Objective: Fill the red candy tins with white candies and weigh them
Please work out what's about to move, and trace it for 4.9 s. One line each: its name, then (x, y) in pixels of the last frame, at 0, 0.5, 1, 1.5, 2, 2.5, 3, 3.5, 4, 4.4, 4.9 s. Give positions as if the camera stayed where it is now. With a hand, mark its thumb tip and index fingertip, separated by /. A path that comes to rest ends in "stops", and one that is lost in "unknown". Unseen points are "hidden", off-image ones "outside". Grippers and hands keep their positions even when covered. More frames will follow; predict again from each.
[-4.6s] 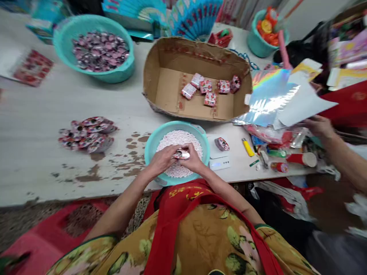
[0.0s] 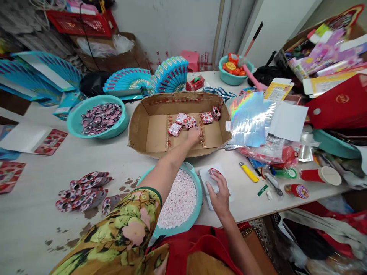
red candy tin: (215, 174) (215, 174) (215, 174) (215, 174) (215, 174) (215, 174) (215, 174) (215, 174) (215, 174) (215, 174) (128, 172)
red candy tin: (194, 145) (193, 173) (190, 205) (178, 198) (178, 195) (177, 193) (175, 196) (175, 195) (174, 218) (226, 215) (216, 175)
right hand: (210, 182)/(211, 176) (189, 185)/(196, 172) (181, 213)/(185, 199) (173, 205)/(175, 194) (170, 202)/(173, 192) (170, 201)/(172, 191) (167, 203)/(169, 194) (169, 202)/(170, 192) (170, 227)/(169, 213) (219, 217)/(222, 207) (212, 173)/(222, 165)

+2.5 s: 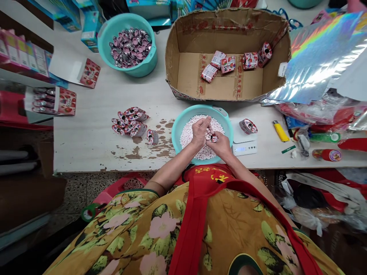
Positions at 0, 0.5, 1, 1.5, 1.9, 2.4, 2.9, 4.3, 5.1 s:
red candy tin: (248, 126) (248, 126) (248, 126) (248, 126) (249, 128) (170, 111) (159, 117) stops
red candy tin: (212, 137) (212, 138) (211, 138) (211, 153) (253, 162) (250, 129) stops
red candy tin: (209, 73) (209, 73) (209, 73) (209, 73) (209, 73) (209, 73) (209, 73) (234, 150) (211, 138)
left hand: (210, 114)/(207, 126) (212, 114)/(209, 129) (217, 111)/(212, 129) (210, 125)/(206, 130) (247, 130)/(246, 130) (174, 115)/(169, 117) (208, 77)/(201, 75) (208, 139)/(206, 140) (213, 115)/(208, 124)
right hand: (206, 142)/(207, 135) (205, 141)/(207, 136) (207, 141)/(208, 134) (210, 157)/(208, 148) (248, 162)/(250, 156) (247, 126)/(258, 121) (251, 115)/(256, 109) (229, 150)/(233, 144) (207, 141)/(210, 134)

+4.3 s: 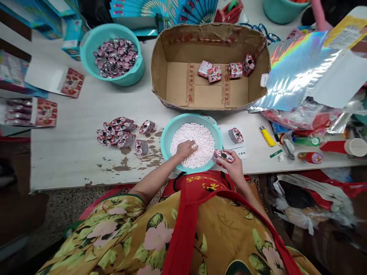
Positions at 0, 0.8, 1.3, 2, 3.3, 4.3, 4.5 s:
red candy tin: (236, 135) (236, 135) (236, 135) (236, 135) (240, 132) (147, 122) (147, 122)
red candy tin: (224, 157) (201, 145) (202, 146) (203, 146) (253, 148) (233, 135) (233, 135)
red candy tin: (214, 74) (214, 74) (214, 74) (214, 74) (214, 74) (219, 81) (219, 82)
left hand: (197, 147)/(195, 148) (198, 126)/(194, 134) (201, 126)/(195, 133) (207, 126)/(201, 133) (234, 133)/(236, 131) (159, 124)/(154, 120) (198, 145)/(195, 141)
right hand: (216, 159)/(221, 152) (196, 150)/(198, 143) (197, 151)/(199, 143) (197, 150)/(201, 144) (247, 148)/(254, 143) unknown

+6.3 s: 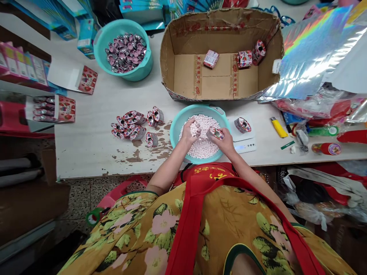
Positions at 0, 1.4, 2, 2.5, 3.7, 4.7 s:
red candy tin: (216, 134) (211, 133) (217, 137) (263, 154) (269, 158) (221, 143)
left hand: (196, 116)/(195, 123) (210, 110)/(208, 121) (199, 107)/(198, 118) (237, 125)/(239, 127) (240, 128)/(240, 128) (217, 118)/(220, 129)
right hand: (211, 137)/(214, 131) (205, 136)/(206, 131) (211, 142)/(213, 133) (258, 154)/(261, 149) (265, 156)/(270, 153) (218, 148)/(221, 145)

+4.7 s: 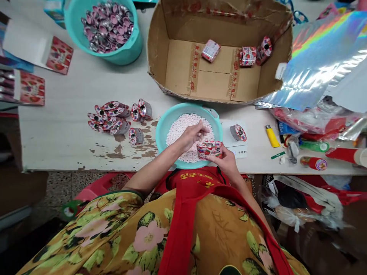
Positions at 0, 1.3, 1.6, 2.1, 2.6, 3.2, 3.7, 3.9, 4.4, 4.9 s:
red candy tin: (238, 133) (238, 133) (238, 133) (240, 135) (236, 134) (146, 128) stops
red candy tin: (209, 150) (234, 189) (236, 186) (248, 176) (264, 164) (237, 134) stops
red candy tin: (248, 57) (248, 57) (248, 57) (248, 57) (248, 57) (248, 57) (246, 54) (247, 54) (240, 95) (256, 132)
left hand: (207, 123)/(209, 135) (184, 135)/(186, 136) (187, 140)/(188, 140) (241, 134)/(239, 133) (237, 138)/(235, 137) (149, 127)/(147, 129) (181, 139)/(185, 137) (190, 141)/(187, 134) (207, 137)/(207, 139) (181, 127)/(184, 131)
right hand: (205, 156)/(209, 151) (227, 194)/(236, 187) (229, 190)/(237, 183) (246, 182)/(249, 175) (263, 169)/(265, 162) (242, 129)/(256, 120) (241, 60)/(247, 50) (243, 52)/(247, 49) (251, 89)/(238, 91) (258, 133)/(256, 124)

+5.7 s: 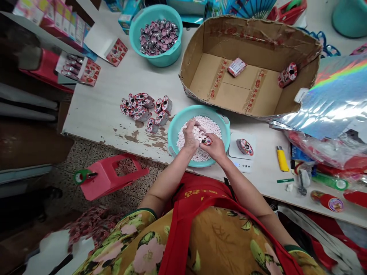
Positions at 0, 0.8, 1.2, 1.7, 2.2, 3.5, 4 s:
red candy tin: (204, 140) (209, 136) (210, 133) (210, 135) (213, 138) (267, 189) (267, 185)
left hand: (193, 116)/(197, 125) (208, 111)/(205, 121) (217, 110)/(211, 118) (220, 108)/(212, 116) (212, 102)/(210, 111) (245, 154)/(246, 149) (211, 132)/(211, 134)
right hand: (200, 144)/(201, 136) (205, 139)/(208, 133) (204, 136)/(207, 130) (205, 137)/(208, 131) (208, 141)/(211, 133) (263, 187)/(269, 185) (263, 183)/(270, 181)

